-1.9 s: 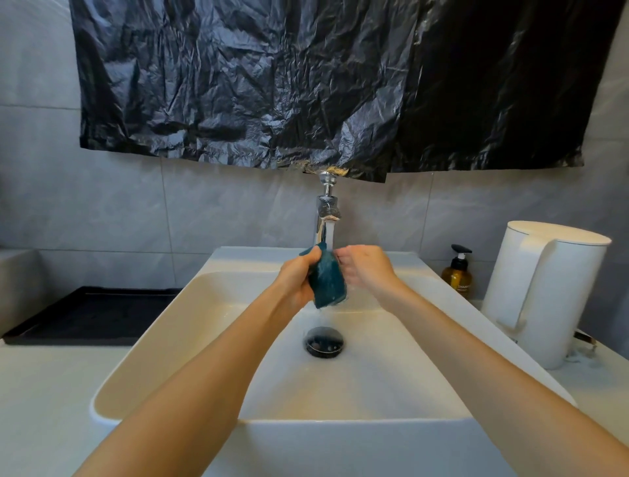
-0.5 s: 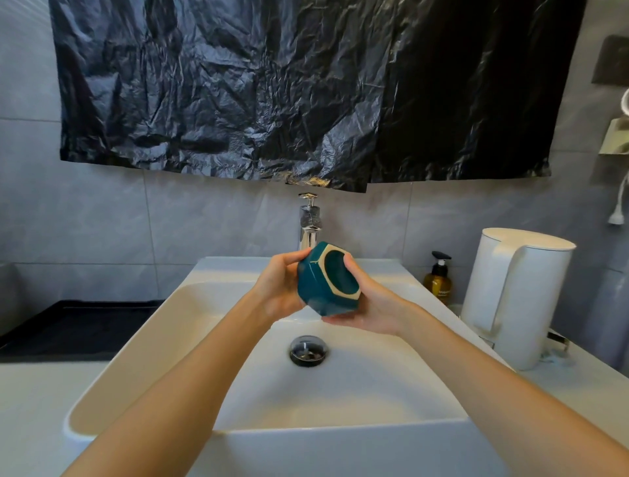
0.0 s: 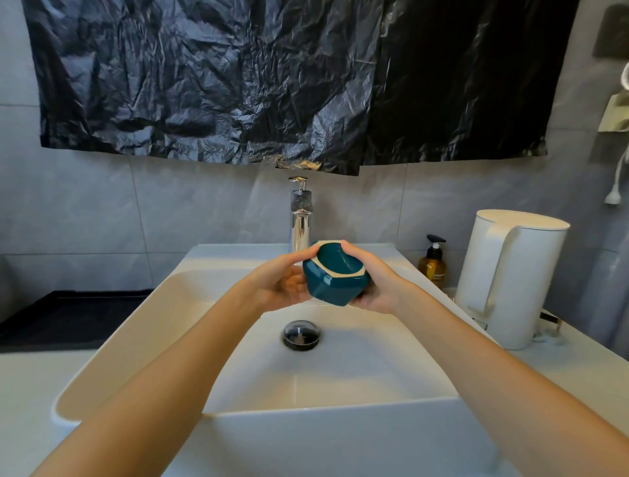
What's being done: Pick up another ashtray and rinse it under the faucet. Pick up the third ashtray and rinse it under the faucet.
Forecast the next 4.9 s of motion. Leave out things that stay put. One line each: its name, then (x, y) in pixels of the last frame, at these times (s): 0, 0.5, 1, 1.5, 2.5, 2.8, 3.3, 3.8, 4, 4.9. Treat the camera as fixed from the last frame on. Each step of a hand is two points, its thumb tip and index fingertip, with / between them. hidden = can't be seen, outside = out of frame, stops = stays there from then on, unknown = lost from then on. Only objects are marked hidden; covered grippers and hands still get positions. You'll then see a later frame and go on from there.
teal faceted ashtray: (335, 273) (331, 286) (281, 277) (47, 316) outside outside outside stops
teal faceted ashtray: hidden hidden hidden outside outside outside outside outside outside (330, 277)
left hand: (324, 254)/(329, 270) (331, 277)/(331, 288) (264, 245)/(270, 278) (7, 304)/(24, 320) outside outside outside outside outside (309, 305)/(315, 259)
right hand: (336, 249)/(331, 265) (322, 258)/(326, 270) (268, 318)/(283, 261) (17, 371)/(25, 323) outside outside outside outside outside (345, 287)/(344, 251)

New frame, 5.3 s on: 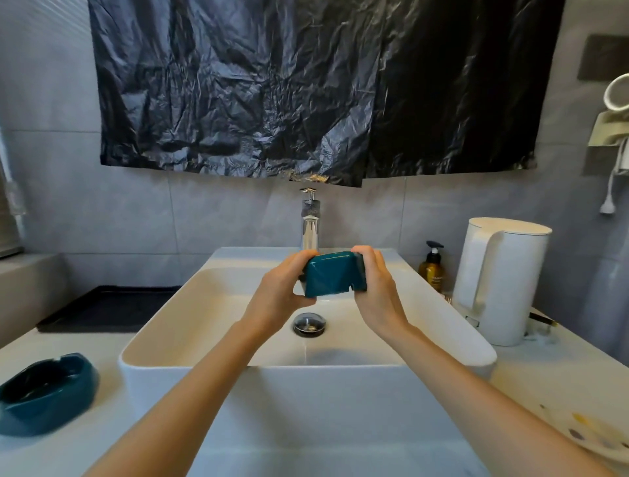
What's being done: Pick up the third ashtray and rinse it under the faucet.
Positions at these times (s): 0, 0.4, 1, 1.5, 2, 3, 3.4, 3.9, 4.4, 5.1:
teal faceted ashtray: (334, 274) (335, 284) (357, 297) (342, 287) (313, 278) (314, 288) (307, 270) (302, 254) (315, 252) (310, 265)
cream polka-dot cloth: (590, 433) (590, 433) (590, 433) (550, 351) (320, 244) (318, 258) (321, 240) (323, 266) (340, 247) (323, 233)
left hand: (319, 295)/(322, 255) (326, 290)/(321, 273) (352, 294)/(339, 291) (331, 284)/(321, 285) (302, 272)/(304, 264) (309, 289)/(305, 264) (299, 273)/(297, 255) (301, 271)/(286, 248) (328, 279)/(305, 240) (303, 259)/(303, 256)
right hand: (348, 281)/(347, 251) (356, 267)/(354, 255) (553, 403)/(549, 384) (542, 344)/(540, 330) (330, 254)/(317, 233) (325, 264)/(317, 249) (323, 238)/(322, 228) (325, 254)/(329, 243) (333, 254)/(335, 216) (325, 237)/(319, 221)

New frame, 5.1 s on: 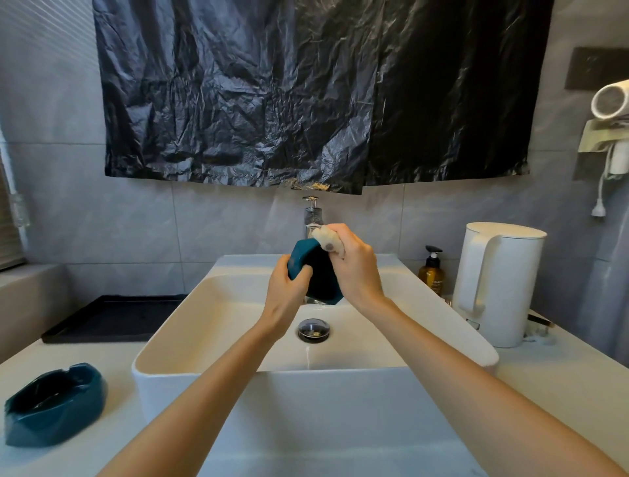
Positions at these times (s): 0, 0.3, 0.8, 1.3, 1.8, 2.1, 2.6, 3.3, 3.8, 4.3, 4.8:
teal faceted ashtray: (316, 271) (298, 272) (309, 281) (301, 280) (311, 282) (306, 276) (296, 277) outside outside outside outside
cream polka-dot cloth: (329, 241) (323, 289) (318, 260) (322, 259) (327, 256) (330, 249) (311, 284) outside outside outside outside
left hand: (309, 266)/(308, 263) (292, 271)/(288, 271) (295, 254)/(303, 272) (298, 267)/(299, 273) (303, 259)/(313, 272) (301, 262)/(305, 272) (282, 259)/(293, 273) outside outside outside outside/(76, 476)
right hand: (330, 244)/(323, 229) (321, 263)/(325, 263) (315, 259)/(320, 246) (309, 280)/(299, 281) (322, 295)/(298, 283) (327, 281)/(326, 268) (302, 316)/(303, 310) outside outside outside outside

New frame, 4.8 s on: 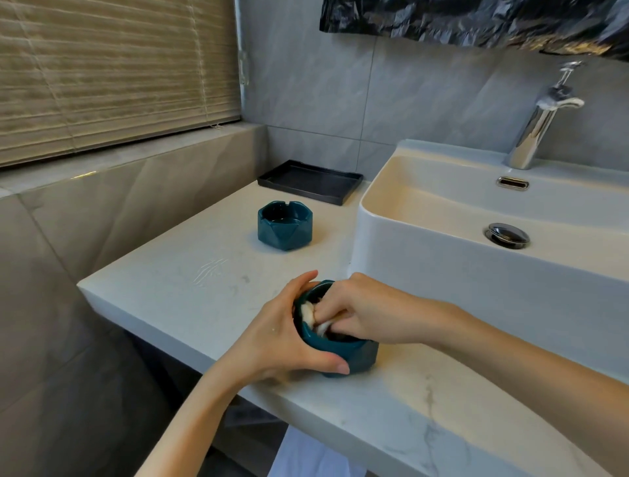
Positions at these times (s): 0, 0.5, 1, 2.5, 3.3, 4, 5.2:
teal faceted ashtray: (334, 332) (336, 333) (358, 315) (370, 319) (401, 275) (545, 160) (564, 141)
cream polka-dot cloth: (314, 317) (322, 318) (350, 307) (417, 270) (509, 218) (584, 118) (564, 182)
left hand: (345, 371)/(324, 269) (346, 369)/(328, 275) (336, 356)/(308, 260) (391, 341)/(371, 294) (413, 278)/(395, 285) (567, 145)/(564, 155) (556, 136)/(562, 138)
right hand: (330, 323)/(329, 344) (330, 328)/(320, 328) (348, 297)/(352, 308) (473, 219)/(438, 233) (562, 168)/(541, 160) (593, 102)/(565, 116) (584, 98)/(547, 112)

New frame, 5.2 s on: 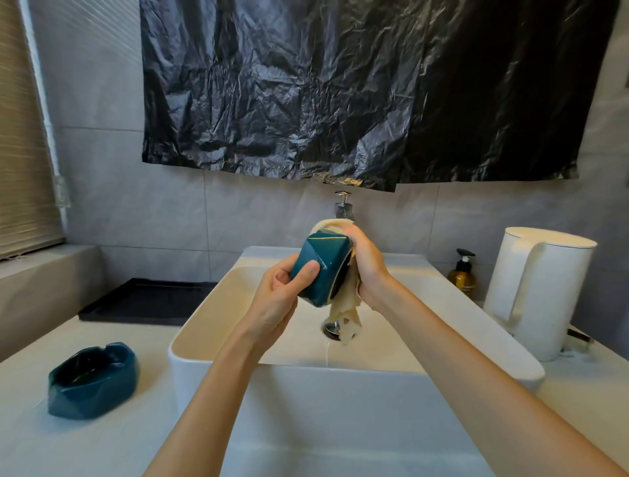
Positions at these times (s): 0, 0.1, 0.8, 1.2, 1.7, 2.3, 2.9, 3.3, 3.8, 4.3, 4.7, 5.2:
teal faceted ashtray: (322, 268) (322, 270) (337, 265) (348, 279) (324, 284) (317, 283) (341, 272) (334, 285) (310, 283) (316, 290) (306, 290) (318, 274)
cream polka-dot cloth: (344, 290) (346, 271) (337, 314) (366, 246) (320, 263) (331, 273) (351, 316) (336, 267) (322, 266) (321, 271) (304, 265) (344, 300)
left hand: (317, 264)/(328, 260) (319, 265)/(330, 263) (319, 256)/(338, 261) (355, 304)/(343, 268) (338, 297)/(332, 269) (338, 301)/(327, 274) (347, 293)/(331, 261) (359, 302)/(336, 272) (342, 300)/(321, 274) (343, 299)/(323, 271) (331, 293)/(331, 268) (341, 297)/(316, 271)
right hand: (336, 228)/(319, 237) (338, 226)/(320, 228) (361, 221)/(331, 242) (332, 233)/(336, 244) (312, 279)/(301, 254) (338, 254)/(317, 245) (365, 238)/(345, 252) (332, 252)/(336, 259) (323, 273)/(311, 246) (328, 280)/(315, 255) (319, 275)/(302, 249) (344, 243)/(325, 235)

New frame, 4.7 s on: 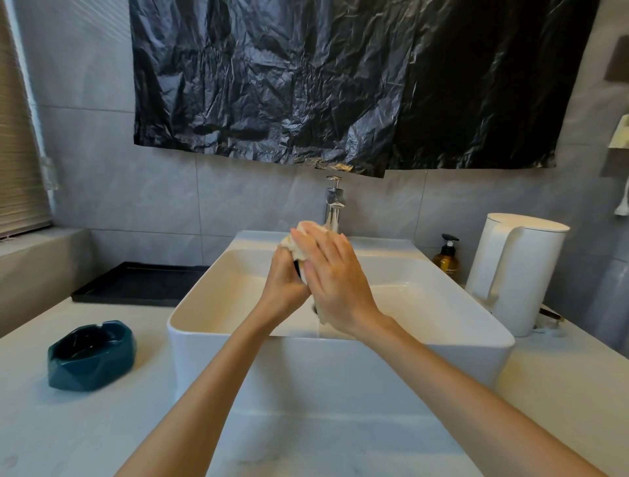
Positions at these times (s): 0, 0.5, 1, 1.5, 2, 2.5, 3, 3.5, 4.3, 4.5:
teal faceted ashtray: (299, 268) (310, 253) (331, 254) (312, 266) (301, 261) (315, 260) (307, 257) (328, 255) (316, 253) (318, 254)
cream polka-dot cloth: (298, 244) (335, 278) (354, 291) (321, 256) (309, 245) (340, 286) (318, 248) (359, 290) (331, 294) (325, 293)
left hand: (323, 272)/(323, 247) (332, 274)/(309, 251) (335, 269)/(318, 246) (335, 287)/(315, 257) (326, 276)/(308, 256) (334, 285)/(314, 255) (332, 276)/(313, 247) (335, 273)/(316, 246) (320, 249)/(309, 234) (318, 241)/(317, 235)
right hand: (311, 253)/(296, 229) (335, 224)/(317, 217) (349, 217)/(332, 230) (322, 242)/(313, 239) (318, 250)/(303, 221) (338, 230)/(323, 222) (328, 234)/(306, 217) (348, 214)/(332, 226) (346, 231)/(320, 232) (346, 227)/(325, 232)

